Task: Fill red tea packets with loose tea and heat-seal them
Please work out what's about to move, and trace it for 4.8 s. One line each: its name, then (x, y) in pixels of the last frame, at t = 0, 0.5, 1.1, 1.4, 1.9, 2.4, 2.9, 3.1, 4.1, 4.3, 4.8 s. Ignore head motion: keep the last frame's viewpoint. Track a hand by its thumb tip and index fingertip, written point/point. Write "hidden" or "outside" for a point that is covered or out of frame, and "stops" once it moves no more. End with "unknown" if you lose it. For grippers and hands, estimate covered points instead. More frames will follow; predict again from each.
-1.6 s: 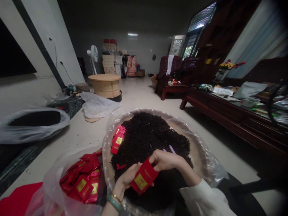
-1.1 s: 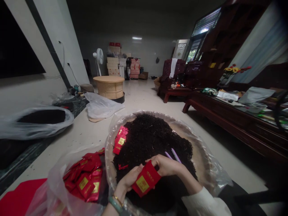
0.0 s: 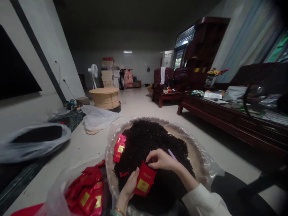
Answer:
red tea packet with gold label: (145, 180) (142, 177) (148, 181) (147, 178) (145, 181) (144, 171) (147, 183) (147, 189) (148, 197) (147, 195) (146, 189)
purple heat sealer: (173, 156) (173, 156) (173, 156) (173, 156) (173, 156) (173, 156) (173, 156) (173, 156) (173, 156) (173, 156) (181, 168)
left hand: (138, 166)/(148, 174) (137, 163)/(147, 171) (150, 177)/(153, 175) (149, 172)/(151, 172) (143, 167)/(144, 166) (142, 172)/(140, 163) (142, 168)/(146, 170) (144, 169)/(147, 173) (153, 181)/(154, 180) (145, 170)/(157, 184) (153, 181)/(154, 176)
right hand: (149, 166)/(146, 164) (154, 153)/(153, 152) (146, 164)/(148, 165) (145, 168)/(145, 161) (144, 166)/(144, 162) (148, 172)/(147, 164) (147, 167)/(147, 165) (147, 167)/(147, 169) (142, 172)/(146, 178) (143, 170)/(146, 177) (158, 158)/(158, 152)

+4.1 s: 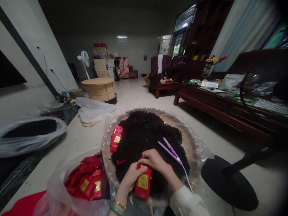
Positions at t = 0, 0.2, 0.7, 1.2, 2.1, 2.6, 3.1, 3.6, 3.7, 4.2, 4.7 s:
red tea packet with gold label: (143, 182) (143, 180) (142, 175) (141, 175) (143, 175) (141, 172) (142, 173) (142, 174) (142, 172) (141, 174) (139, 172)
purple heat sealer: (171, 152) (171, 152) (175, 154) (166, 145) (148, 157) (150, 151) (147, 158) (147, 158) (146, 157) (146, 154) (157, 146)
left hand: (148, 168)/(149, 167) (141, 159)/(152, 170) (148, 168)/(149, 163) (147, 172)/(148, 162) (136, 157)/(152, 171) (136, 157)/(150, 167) (140, 155)/(142, 153) (141, 154)/(143, 155) (139, 153)/(143, 154) (134, 154)/(149, 167) (131, 154)/(147, 164)
right hand: (138, 161)/(142, 165) (139, 158)/(142, 164) (153, 146)/(154, 141) (164, 148)/(163, 142) (148, 159)/(146, 161) (150, 156)/(147, 153) (147, 161)/(143, 160) (143, 159)/(143, 162) (144, 158)/(143, 161) (144, 157)/(143, 156) (155, 149)/(156, 145)

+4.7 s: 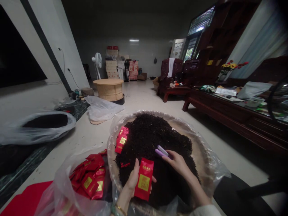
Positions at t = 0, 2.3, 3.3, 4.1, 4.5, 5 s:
red tea packet with gold label: (144, 179) (82, 185) stops
purple heat sealer: (164, 153) (171, 162) (168, 155) (192, 157) stops
red tea packet with gold label: (122, 142) (122, 142) (121, 144) (119, 147) stops
pile of loose dark tea: (154, 145) (154, 145) (154, 145) (154, 145) (157, 151) (156, 148)
left hand: (137, 158)/(152, 172) (128, 152)/(127, 140) (118, 149)/(110, 143) (130, 151)/(122, 148) (132, 146)/(127, 143) (140, 145)/(138, 140)
right hand: (163, 156)/(163, 151) (156, 161)/(153, 160) (169, 162)/(167, 154) (178, 156)/(180, 152) (169, 149)/(170, 145) (157, 150)/(157, 143)

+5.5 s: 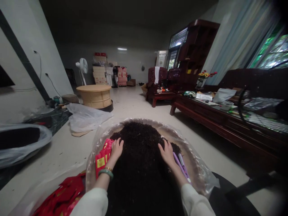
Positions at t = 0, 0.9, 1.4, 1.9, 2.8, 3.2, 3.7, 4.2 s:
pile of loose dark tea: (140, 163) (140, 149) (141, 146) (144, 169) (143, 183) (142, 177) (141, 177) (140, 170)
left hand: (122, 141)/(121, 138) (130, 122)/(131, 124) (135, 125)/(137, 129) unknown
right hand: (159, 143)/(163, 139) (149, 123)/(149, 127) (147, 126)/(144, 127) (148, 145)/(148, 137) (163, 195)/(164, 166) (155, 194)/(157, 163) (162, 180)/(157, 163) (159, 189)/(160, 185)

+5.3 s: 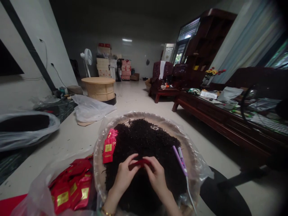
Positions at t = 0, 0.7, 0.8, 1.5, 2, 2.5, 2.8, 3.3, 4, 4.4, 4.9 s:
red tea packet with gold label: (141, 164) (141, 180) (140, 179) (144, 179) (145, 178) (137, 190) (137, 188) (137, 176) (126, 169) (122, 168) (131, 167)
left hand: (139, 164)/(140, 156) (141, 166)/(145, 176) (141, 166)/(144, 177) (141, 167)/(143, 173) (142, 175)/(147, 171) (143, 181)/(146, 171) (140, 177)/(145, 168) (136, 178)/(135, 160) (125, 171)/(123, 160) (122, 169)/(119, 160) (129, 172)/(128, 159)
right hand: (145, 163)/(141, 158) (148, 167)/(146, 167) (149, 168)/(146, 167) (143, 181)/(145, 186) (146, 181)/(139, 184) (141, 180)/(143, 191) (141, 172)/(148, 183) (142, 165)/(142, 177) (139, 158)/(135, 151) (138, 168)/(131, 158) (147, 159)/(144, 152)

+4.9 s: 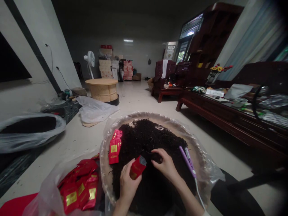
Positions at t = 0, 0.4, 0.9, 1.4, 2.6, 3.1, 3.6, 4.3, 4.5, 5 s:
red tea packet with gold label: (137, 168) (143, 165) (144, 164) (148, 167) (151, 175) (147, 175) (148, 176) (150, 173) (150, 179) (150, 181)
left hand: (136, 173)/(134, 160) (139, 171)/(140, 156) (142, 168)/(141, 155) (147, 174)/(145, 162) (151, 170)/(153, 168) (149, 164)/(150, 163) (147, 162)/(147, 163) (152, 165)/(152, 165) (151, 165)/(152, 168) (154, 169)/(155, 167)
right hand: (154, 160)/(150, 153) (153, 163)/(146, 154) (148, 165)/(145, 151) (157, 156)/(150, 148) (152, 161)/(151, 162) (153, 148)/(153, 149) (150, 163)/(150, 161) (151, 164)/(150, 167) (151, 165)/(153, 169) (170, 153)/(170, 149)

